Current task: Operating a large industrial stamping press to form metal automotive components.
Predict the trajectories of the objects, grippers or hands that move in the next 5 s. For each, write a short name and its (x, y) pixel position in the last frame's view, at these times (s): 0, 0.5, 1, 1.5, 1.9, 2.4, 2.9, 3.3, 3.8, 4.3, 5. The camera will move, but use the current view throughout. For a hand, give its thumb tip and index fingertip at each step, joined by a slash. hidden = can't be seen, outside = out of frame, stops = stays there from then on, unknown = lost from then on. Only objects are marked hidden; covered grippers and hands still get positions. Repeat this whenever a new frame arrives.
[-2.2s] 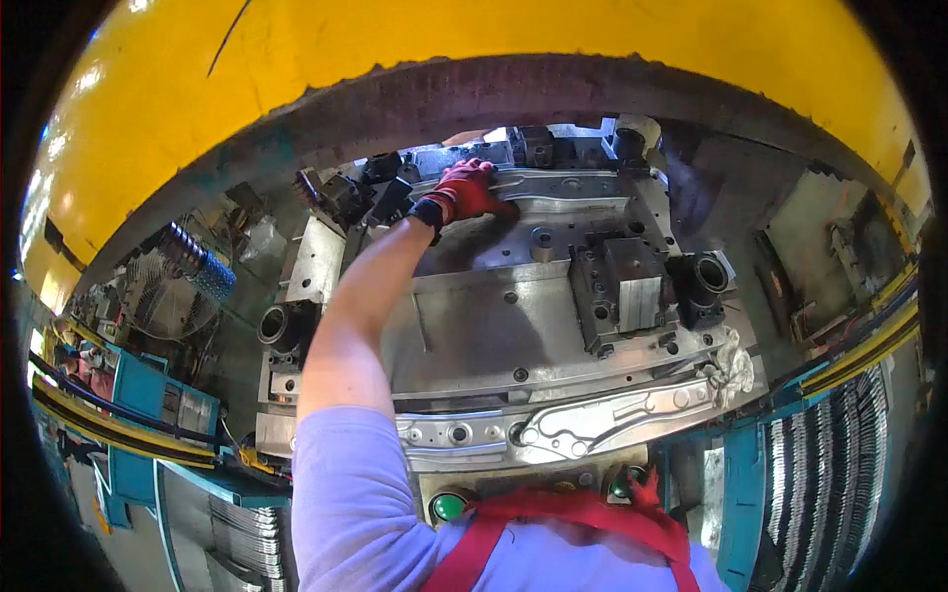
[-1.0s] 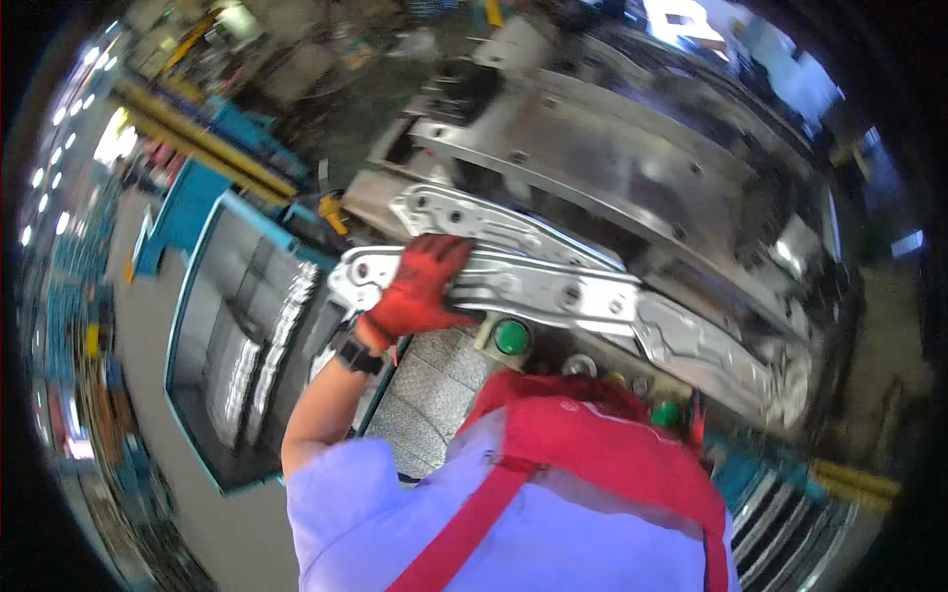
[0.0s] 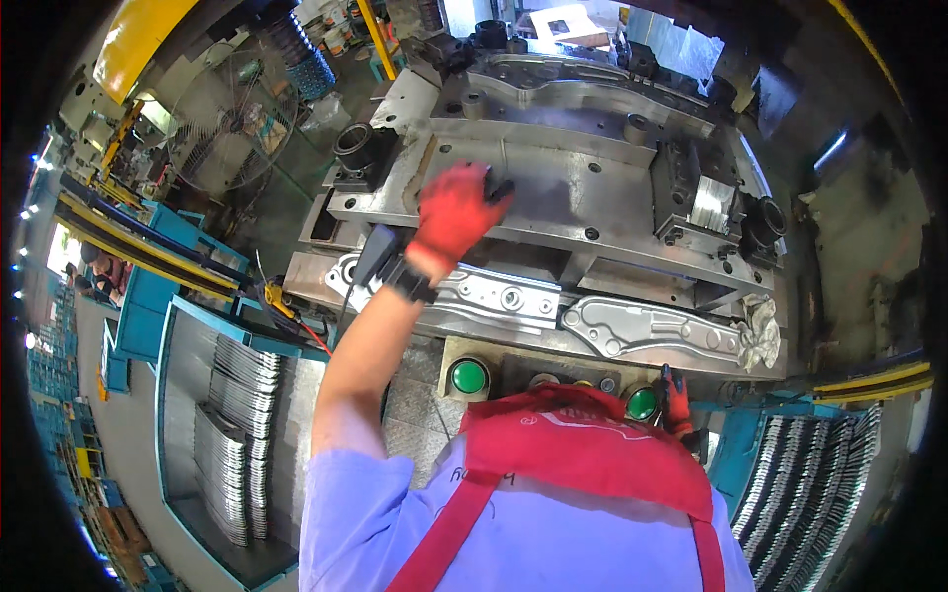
stamped silver metal bracket: (652, 330) (652, 330) (652, 330) (652, 330) (652, 330) (652, 330) (646, 332) (650, 329) (648, 222) (567, 74) (567, 80)
thin metal rod: (504, 155) (478, 129) (461, 60) hidden hidden hidden (501, 169) (522, 200) (511, 163) (507, 170) (507, 170)
left hand: (502, 201)/(485, 181) (489, 159)/(477, 147) (445, 69)/(440, 60) (470, 47)/(469, 39) (479, 62)/(475, 63) (476, 51)/(468, 51) (488, 192)/(483, 169) (498, 211)/(491, 184) (504, 185)/(494, 165) (472, 280)/(470, 247) (435, 318)/(419, 287)
right hand: (663, 381)/(671, 368) (653, 389)/(668, 376) (658, 385)/(672, 375) (650, 395)/(668, 382) (647, 393)/(662, 376) (655, 388)/(664, 379) (655, 359)/(671, 310) (664, 362)/(680, 311) (692, 298)/(731, 217) (607, 109)/(612, 55) (605, 118)/(610, 70)

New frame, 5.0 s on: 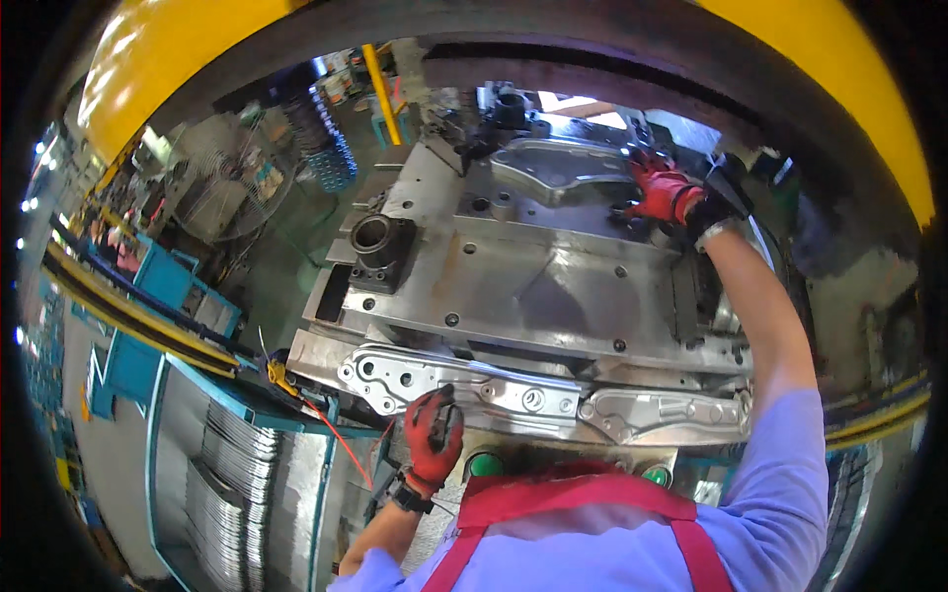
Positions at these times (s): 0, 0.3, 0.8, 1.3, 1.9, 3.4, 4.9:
stamped silver metal bracket: (590, 170) (617, 174) (617, 174) (617, 174) (617, 174) (621, 193) (478, 390)
stamped silver metal bracket: (667, 414) (667, 414) (667, 414) (667, 414) (667, 414) (669, 415) (585, 167)
left hand: (458, 423)/(442, 394) (456, 460)/(445, 445) (462, 460)/(450, 433) (480, 464)/(465, 442) (517, 396)/(515, 369) (604, 221)/(602, 149) (471, 420)/(483, 368)
right hand: (625, 211)/(630, 156) (676, 441)/(687, 417) (626, 483)/(663, 473) (634, 488)/(670, 475) (664, 435)/(678, 390) (682, 460)/(706, 404) (625, 188)/(623, 148)

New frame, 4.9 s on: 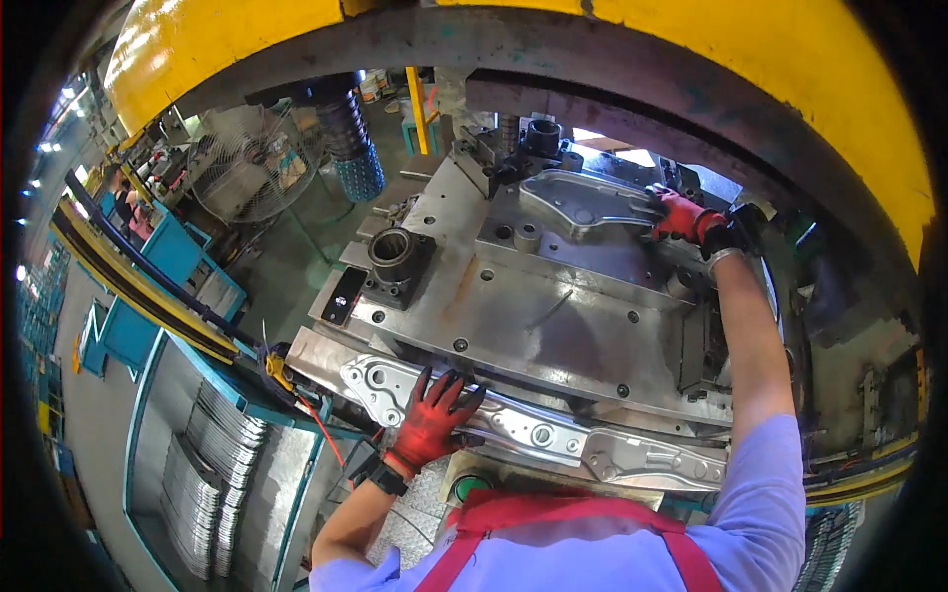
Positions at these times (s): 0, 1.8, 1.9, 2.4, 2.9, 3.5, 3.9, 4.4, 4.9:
stamped silver metal bracket: (610, 204) hidden hidden (659, 234) (673, 225) (667, 197) (558, 362) (477, 415) (467, 408)
stamped silver metal bracket: (662, 463) (662, 463) (662, 463) (662, 463) (662, 463) (662, 463) (646, 459) (654, 477) (678, 424)
left hand: (465, 442)/(484, 393) (454, 488)/(444, 463) (458, 488)/(447, 464) (524, 419)/(533, 388) (637, 236)/(631, 184) (662, 216)/(655, 166) (519, 388)/(542, 305) (460, 437)/(476, 382) (463, 437)/(463, 380)
right hand: (647, 231)/(649, 190) (614, 522)/(653, 514) (612, 523)/(652, 514) (620, 519)/(644, 510) (646, 510)/(659, 503) (628, 485)/(650, 439) (634, 486)/(652, 434) (651, 498)/(668, 449) (690, 453)/(732, 377)

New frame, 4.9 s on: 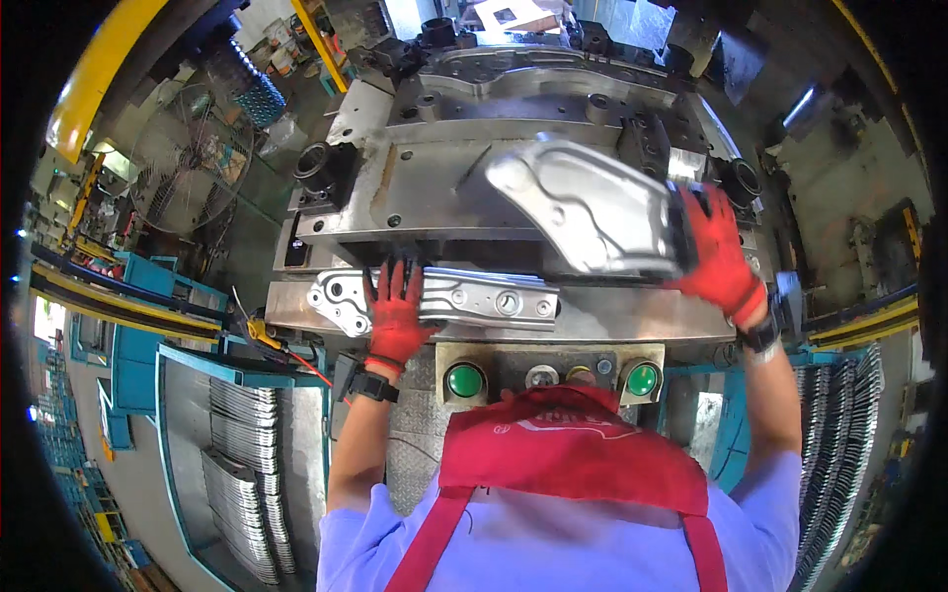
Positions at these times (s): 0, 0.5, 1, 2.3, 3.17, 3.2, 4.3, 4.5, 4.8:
stamped silver metal bracket: (610, 212) (495, 58) (503, 68) (568, 53) (568, 53) (568, 53) (570, 41) (534, 112) (450, 300)
left hand: (438, 327)/(418, 267) (446, 322)/(405, 267) (421, 331)/(384, 295) (455, 390)/(433, 375) (463, 327)/(467, 299) (471, 288)/(479, 262) (552, 71)/(535, 23) (483, 166)/(467, 78) (427, 332)/(420, 257)
right hand: (667, 281)/(682, 186) (553, 94)/(544, 34) (551, 97)/(545, 47) (628, 385)/(665, 368) (629, 383)/(666, 369) (629, 383)/(666, 370) (630, 388)/(662, 377) (641, 385)/(664, 374) (646, 387)/(660, 368)

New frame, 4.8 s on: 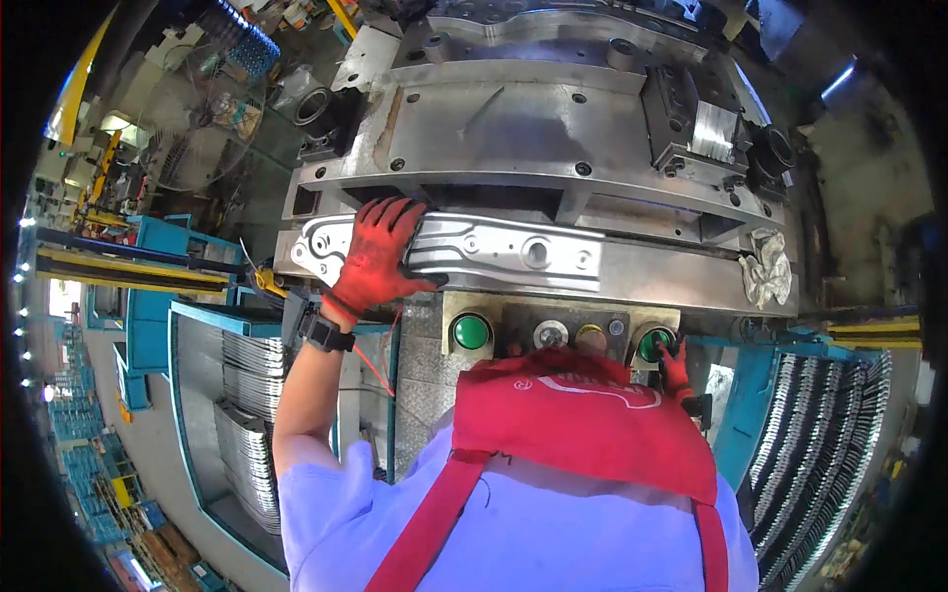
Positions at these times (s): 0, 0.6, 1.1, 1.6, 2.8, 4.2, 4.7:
stamped silver metal bracket: (452, 249) (426, 251) (432, 239) (441, 238) (442, 250) hidden hidden
stack of stamped metal brackets: (456, 269) (456, 269) (456, 269) (456, 269) (423, 260) (486, 323) (433, 341)
left hand: (431, 281)/(424, 202) (436, 278)/(424, 215) (448, 261)/(428, 210) (341, 260)/(304, 240) (343, 289)/(353, 259) (381, 396)/(398, 353) (409, 454)/(387, 419)
right hand: (658, 353)/(675, 334) (657, 348)/(659, 330) (518, 281)/(500, 273) (501, 283)/(492, 263) (477, 242)/(462, 233) (529, 344)/(521, 329) (490, 329)/(480, 322)

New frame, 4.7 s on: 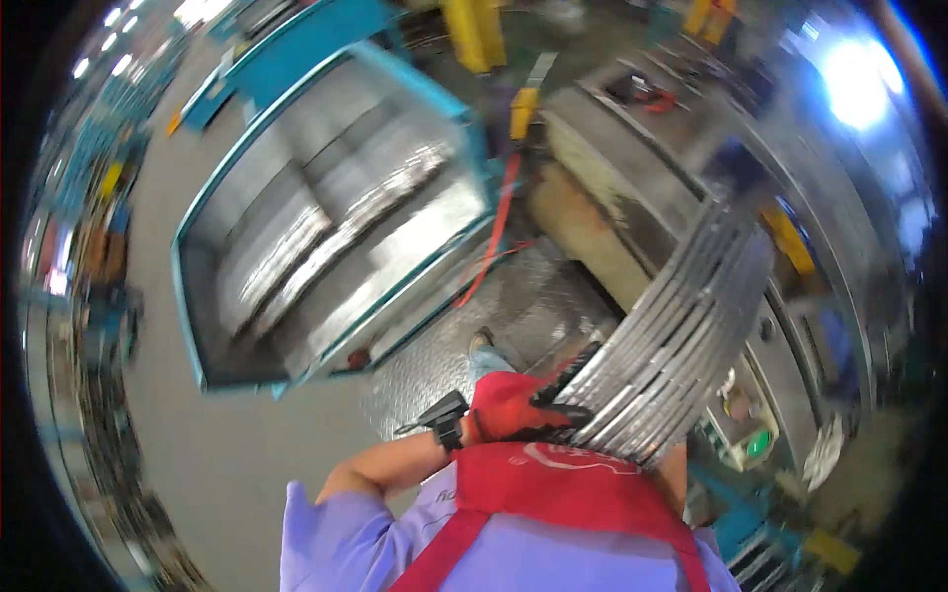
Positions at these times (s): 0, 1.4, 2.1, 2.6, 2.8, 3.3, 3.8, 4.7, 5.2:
stack of stamped metal brackets: (674, 337) (362, 222) (359, 209) (336, 176) (334, 177) (328, 177) (328, 177) (345, 182) (359, 184)
left hand: (553, 418)/(562, 367) (360, 294)/(366, 281) (409, 281)/(415, 276) (380, 225)/(355, 205) (372, 230)/(355, 209) (381, 299)/(403, 296) (401, 318)/(410, 316) (390, 211)/(374, 213) (403, 295)/(401, 291)
right hand: (687, 363)/(675, 348) (399, 211)/(393, 218) (401, 197)/(397, 200) (368, 146)/(371, 154) (370, 146)/(368, 154) (419, 173)/(422, 177) (318, 187)/(316, 170) (420, 188)/(419, 173) (466, 247)/(473, 243)

